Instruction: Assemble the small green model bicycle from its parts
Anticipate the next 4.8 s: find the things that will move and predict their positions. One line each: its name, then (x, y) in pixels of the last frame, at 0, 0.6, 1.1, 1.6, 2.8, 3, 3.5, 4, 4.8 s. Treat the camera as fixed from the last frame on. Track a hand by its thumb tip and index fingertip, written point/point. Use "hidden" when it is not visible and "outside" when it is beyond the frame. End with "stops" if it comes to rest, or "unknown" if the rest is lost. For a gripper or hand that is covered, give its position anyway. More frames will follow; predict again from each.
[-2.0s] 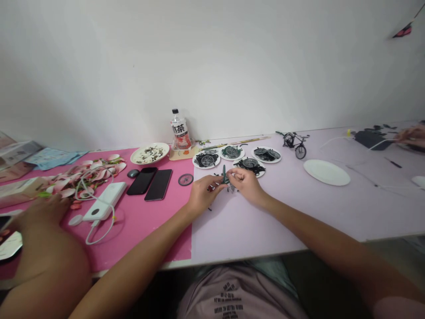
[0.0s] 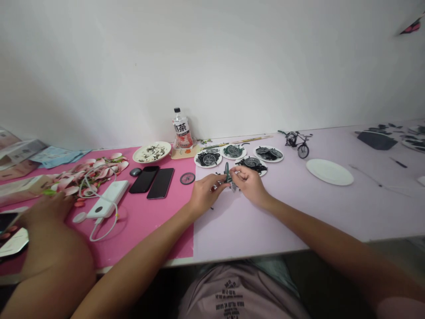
small green model bicycle frame with wheel: (227, 176) (226, 176) (221, 174) (218, 166) (218, 168) (218, 172) (210, 170) stops
left hand: (229, 185)/(226, 179) (228, 182)/(224, 177) (225, 180)/(221, 170) (220, 173)/(213, 165) (221, 175)/(218, 169) (228, 180)/(225, 174) (216, 172)/(216, 175) (217, 175)/(218, 174) (214, 174)/(218, 169)
right hand: (229, 172)/(231, 176) (231, 173)/(229, 173) (230, 181)/(223, 178) (233, 174)/(242, 172) (229, 173)/(230, 176) (223, 182)/(224, 184) (221, 196)/(217, 191) (222, 196)/(217, 191) (233, 175)/(231, 176)

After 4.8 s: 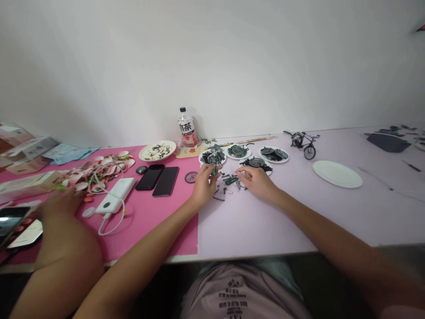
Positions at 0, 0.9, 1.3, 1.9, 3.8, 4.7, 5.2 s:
small green model bicycle frame with wheel: (215, 167) (217, 163) (211, 171) hidden hidden (206, 172) (206, 172)
left hand: (219, 173)/(223, 168) (216, 169)/(218, 170) (207, 168)/(208, 170) unknown
right hand: (237, 174)/(236, 176) (242, 168)/(241, 167) (241, 171)/(240, 174) (241, 178)/(239, 179) (230, 192)/(231, 191) (228, 183)/(227, 184) (238, 175)/(239, 175)

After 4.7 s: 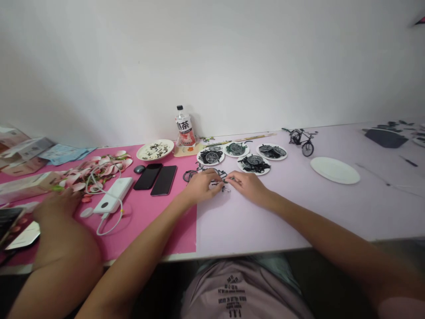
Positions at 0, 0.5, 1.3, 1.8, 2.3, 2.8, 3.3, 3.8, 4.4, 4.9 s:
left hand: (221, 182)/(221, 185) (223, 179)/(223, 182) (226, 179)/(226, 180) (226, 181)/(227, 181) (225, 179)/(225, 179) (226, 179)/(226, 179) (226, 179)/(226, 179) (226, 180)/(227, 179) (218, 171)/(218, 176) (217, 171)/(217, 176)
right hand: (226, 181)/(226, 182) (236, 172)/(237, 173) (234, 169)/(233, 171) (234, 170)/(234, 172) (235, 169)/(235, 171) (234, 169)/(234, 171) (234, 170)/(234, 171) (234, 172)/(235, 171) (229, 178)/(226, 181) (221, 195)/(217, 193)

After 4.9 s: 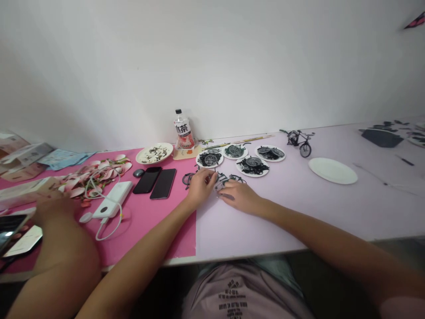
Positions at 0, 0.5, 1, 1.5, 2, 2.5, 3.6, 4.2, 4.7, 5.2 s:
left hand: (216, 173)/(216, 178) (218, 174)/(218, 179) (218, 175)/(218, 178) (230, 178)/(232, 181) (231, 180)/(232, 182) (229, 178)/(230, 182) (228, 180)/(231, 180) (235, 183)/(233, 179) (233, 180)/(229, 178) (229, 176)/(225, 177)
right hand: (221, 197)/(217, 195) (218, 198)/(219, 199) (217, 194)/(216, 194) (233, 171)/(234, 175) (231, 173)/(233, 178) (231, 176)/(229, 178) (231, 175)/(232, 178) (232, 175)/(231, 178) (240, 172)/(235, 174) (231, 176)/(234, 179)

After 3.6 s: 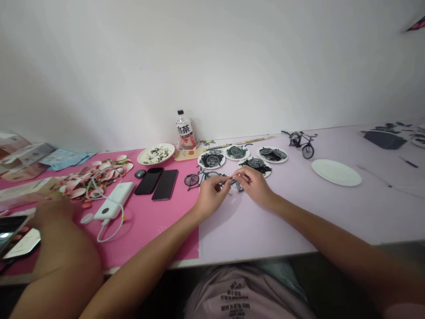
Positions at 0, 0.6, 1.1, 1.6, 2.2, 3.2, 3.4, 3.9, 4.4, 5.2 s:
left hand: (231, 181)/(234, 181) (238, 184)/(236, 181) (236, 181)/(232, 179) (232, 177)/(227, 178) (231, 178)/(227, 179) (229, 179)/(225, 180) (230, 180)/(225, 182) (227, 181)/(226, 181) (230, 178)/(226, 178) (203, 177)/(194, 182)
right hand: (234, 176)/(235, 179) (234, 176)/(233, 179) (243, 173)/(238, 175) (234, 178)/(236, 180) (234, 178)/(235, 181) (234, 179)/(236, 180) (233, 178)/(240, 185) (232, 177)/(233, 184) (228, 186)/(228, 185) (229, 185)/(228, 185)

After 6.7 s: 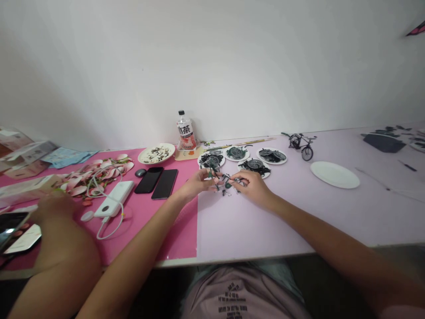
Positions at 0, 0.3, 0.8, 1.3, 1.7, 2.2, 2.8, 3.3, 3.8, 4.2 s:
small green model bicycle frame with wheel: (212, 171) (215, 167) (218, 171) (218, 171) (218, 171) (218, 171) (218, 171) (219, 171) (219, 172) (221, 174)
left hand: (222, 181)/(217, 177) (227, 181)/(216, 177) (230, 183)/(219, 179) (230, 183)/(219, 178) (231, 183)/(221, 179) (228, 182)/(220, 179) stops

